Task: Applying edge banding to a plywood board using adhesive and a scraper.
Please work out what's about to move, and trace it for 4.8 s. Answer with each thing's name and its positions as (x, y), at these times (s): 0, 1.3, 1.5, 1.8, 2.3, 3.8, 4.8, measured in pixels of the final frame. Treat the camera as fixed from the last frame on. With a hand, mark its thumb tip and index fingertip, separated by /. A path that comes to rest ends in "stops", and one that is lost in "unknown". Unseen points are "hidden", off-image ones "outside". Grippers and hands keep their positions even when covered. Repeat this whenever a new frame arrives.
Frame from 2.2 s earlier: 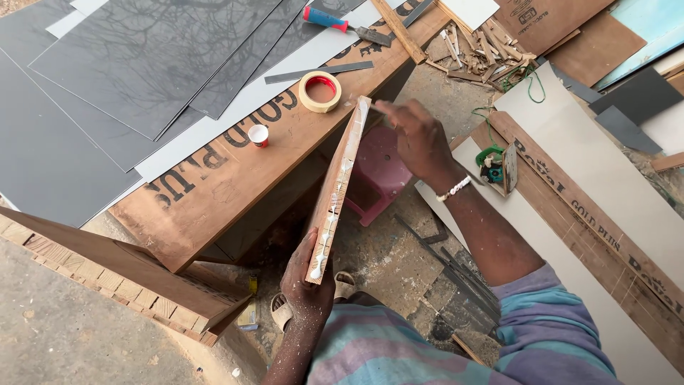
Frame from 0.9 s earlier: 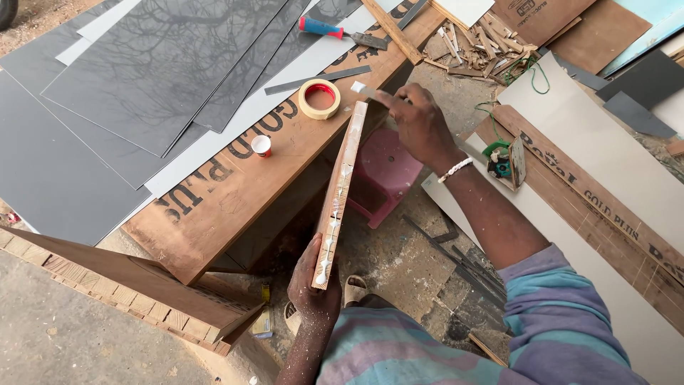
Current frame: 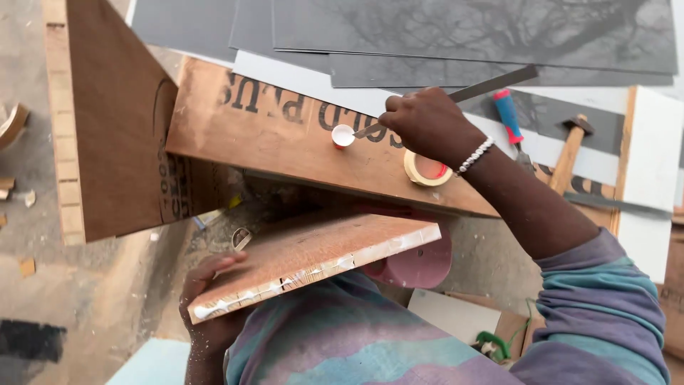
plywood board: (310, 257) (329, 261) (327, 260) (326, 261) (332, 246) (360, 256) (361, 253)
thin glue scraper strip: (449, 99) (402, 147) (404, 150) (400, 152) (494, 258) (397, 312) (420, 300)
left hand: (265, 294)/(236, 265) (272, 301)/(236, 282) (272, 300)/(236, 282) (272, 294)/(236, 280) (282, 282)/(269, 256) (292, 283)/(309, 261) (293, 281)/(309, 260)
right hand: (400, 131)/(389, 127) (391, 149)/(386, 143) (388, 154)/(384, 137) (390, 148)/(385, 148) (504, 246)/(498, 225) (404, 304)/(416, 282) (414, 294)/(431, 279)

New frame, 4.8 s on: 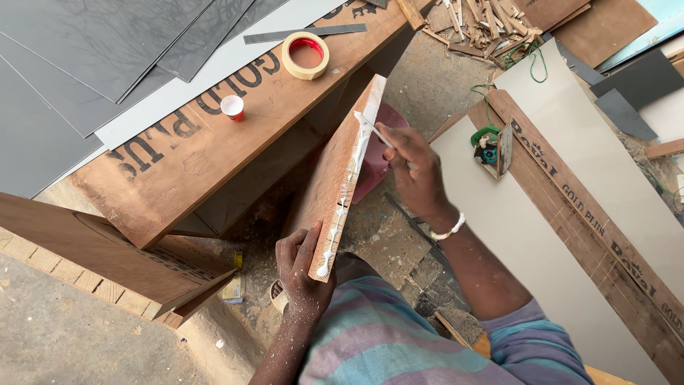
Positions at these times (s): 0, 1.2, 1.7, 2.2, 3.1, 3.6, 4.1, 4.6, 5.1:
thin glue scraper strip: (393, 148) (405, 232) (380, 191) (411, 220) (409, 207) (384, 255) (398, 228) (369, 234) (410, 258)
right hand: (389, 152)/(380, 127) (386, 224)/(365, 207) (378, 193)/(362, 170) (396, 209)/(378, 185) (399, 200)/(377, 176) (372, 256)/(352, 232) (380, 221)/(357, 199) (359, 233)/(353, 207) (400, 247)/(379, 227)

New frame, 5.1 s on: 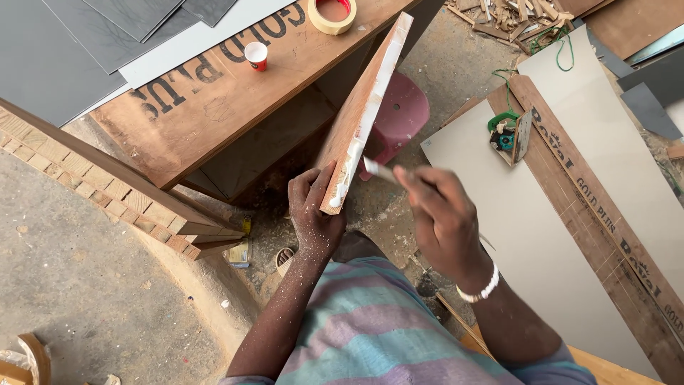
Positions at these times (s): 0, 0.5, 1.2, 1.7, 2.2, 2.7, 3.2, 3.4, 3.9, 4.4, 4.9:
plywood board: (357, 118) (357, 118) (358, 121) (354, 120) (353, 118) (342, 109) (349, 145) (358, 148) (362, 143) (357, 145) (353, 151)
thin glue scraper strip: (425, 201) (392, 229) (423, 84) (432, 119) (382, 77) (463, 55) (354, 14) (325, 39) (322, 55) stops
left hand: (339, 196)/(331, 162) (346, 196)/(332, 162) (337, 198)/(328, 164) (334, 197)/(325, 164) (328, 192)/(320, 164) (325, 182)/(311, 160) (346, 198)/(319, 190) (358, 191)/(318, 200) (366, 185)/(328, 201) (357, 187)/(325, 202) (352, 195)/(320, 210)
right hand: (415, 193)/(397, 167) (383, 231)/(358, 209) (419, 74)/(416, 52) (410, 105)/(399, 80) (385, 74)/(384, 67) (470, 27)/(466, 19) (346, 17)/(327, 10) (317, 56)/(297, 56) (318, 65)/(299, 64) stops

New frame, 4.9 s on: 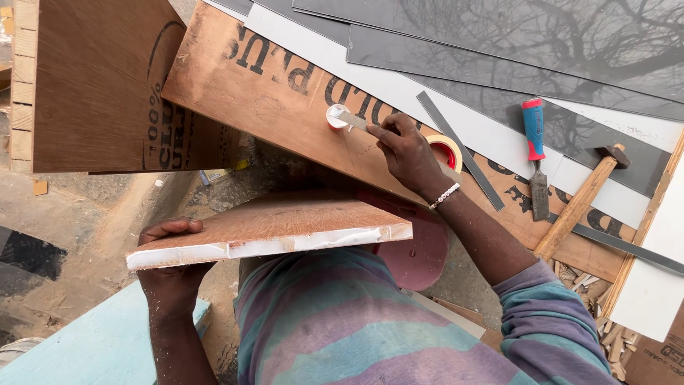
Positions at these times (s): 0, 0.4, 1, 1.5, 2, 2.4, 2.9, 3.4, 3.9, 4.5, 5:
plywood board: (280, 228) (278, 229) (278, 232) (280, 231) (276, 226) (274, 228) (271, 221) (277, 194) (275, 184) (272, 183) (267, 186)
thin glue scraper strip: (387, 139) (405, 150) (396, 145) (375, 142) (406, 153) (407, 153) (463, 180) (407, 291) (414, 252) (414, 267) (397, 249)
left hand: (220, 250)/(184, 226) (221, 249)/(185, 227) (221, 253)/(184, 230) (220, 250)/(182, 228) (219, 247)/(181, 225) (216, 247)/(180, 224) (218, 238)/(189, 215) (220, 210)/(202, 189) (208, 199)/(195, 180) (212, 199)/(201, 176) (211, 202)/(202, 178)
right hand: (379, 144)/(369, 128) (384, 151)/(374, 138) (373, 135)/(365, 119) (367, 149)/(359, 132) (390, 158)/(385, 147) (388, 156)/(382, 147) (463, 178)/(461, 154) (403, 276)/(394, 247) (407, 260)/(405, 218) (407, 267)/(411, 237) (393, 257)/(397, 217)

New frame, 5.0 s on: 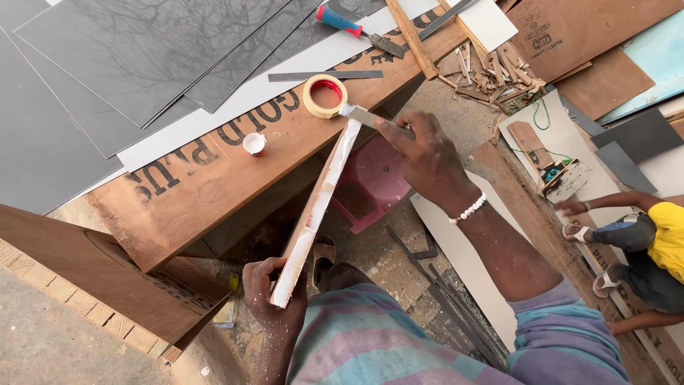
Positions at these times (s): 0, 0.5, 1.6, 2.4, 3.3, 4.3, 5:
plywood board: (314, 212) (317, 207) (323, 210) (324, 212) (330, 208) (328, 217) (341, 212)
thin glue scraper strip: (401, 129) (403, 181) (373, 210) (363, 271) (373, 349) (353, 74) (293, 117)
left hand: (304, 268)/(283, 261) (305, 269)/(284, 263) (307, 279)/(289, 269) (308, 284)/(292, 271) (310, 281)/(296, 271) (325, 279)/(293, 279) (337, 285)/(304, 298)
right hand: (405, 139)/(379, 117) (393, 180)/(371, 158) (372, 221)/(357, 196) (365, 275)/(341, 255) (364, 351)/(330, 331) (353, 73)/(337, 68) (291, 133)/(276, 130)

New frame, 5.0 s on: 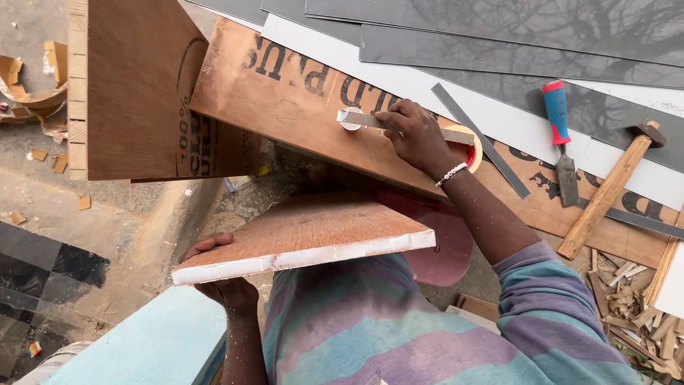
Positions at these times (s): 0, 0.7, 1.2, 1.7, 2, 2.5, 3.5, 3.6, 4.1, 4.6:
plywood board: (312, 237) (278, 251) (227, 248) (272, 236) (289, 242) (266, 284) (267, 267) (267, 266) (261, 258) (260, 252)
dark gray edge banding strip: (481, 140) (481, 140) (486, 149) (537, 112) (378, 211) (259, 283) (238, 285) (236, 282) (234, 271) (236, 259)
left hand: (217, 276)/(207, 246) (218, 262)/(207, 248) (138, 240)/(161, 239) (157, 274)/(178, 235) (139, 303)/(170, 241) (171, 315)/(170, 246) (182, 278)/(187, 243) (186, 277)/(190, 242) (172, 250)/(189, 218) (178, 242)/(203, 222)
right hand: (386, 135)/(379, 119) (468, 199)/(472, 181) (484, 183)/(495, 167) (539, 160)/(553, 140) (457, 232)/(464, 199) (355, 278)/(329, 252) (341, 268)/(325, 238) (343, 264)/(328, 235) (345, 256)/(330, 228) (352, 245)/(342, 222)

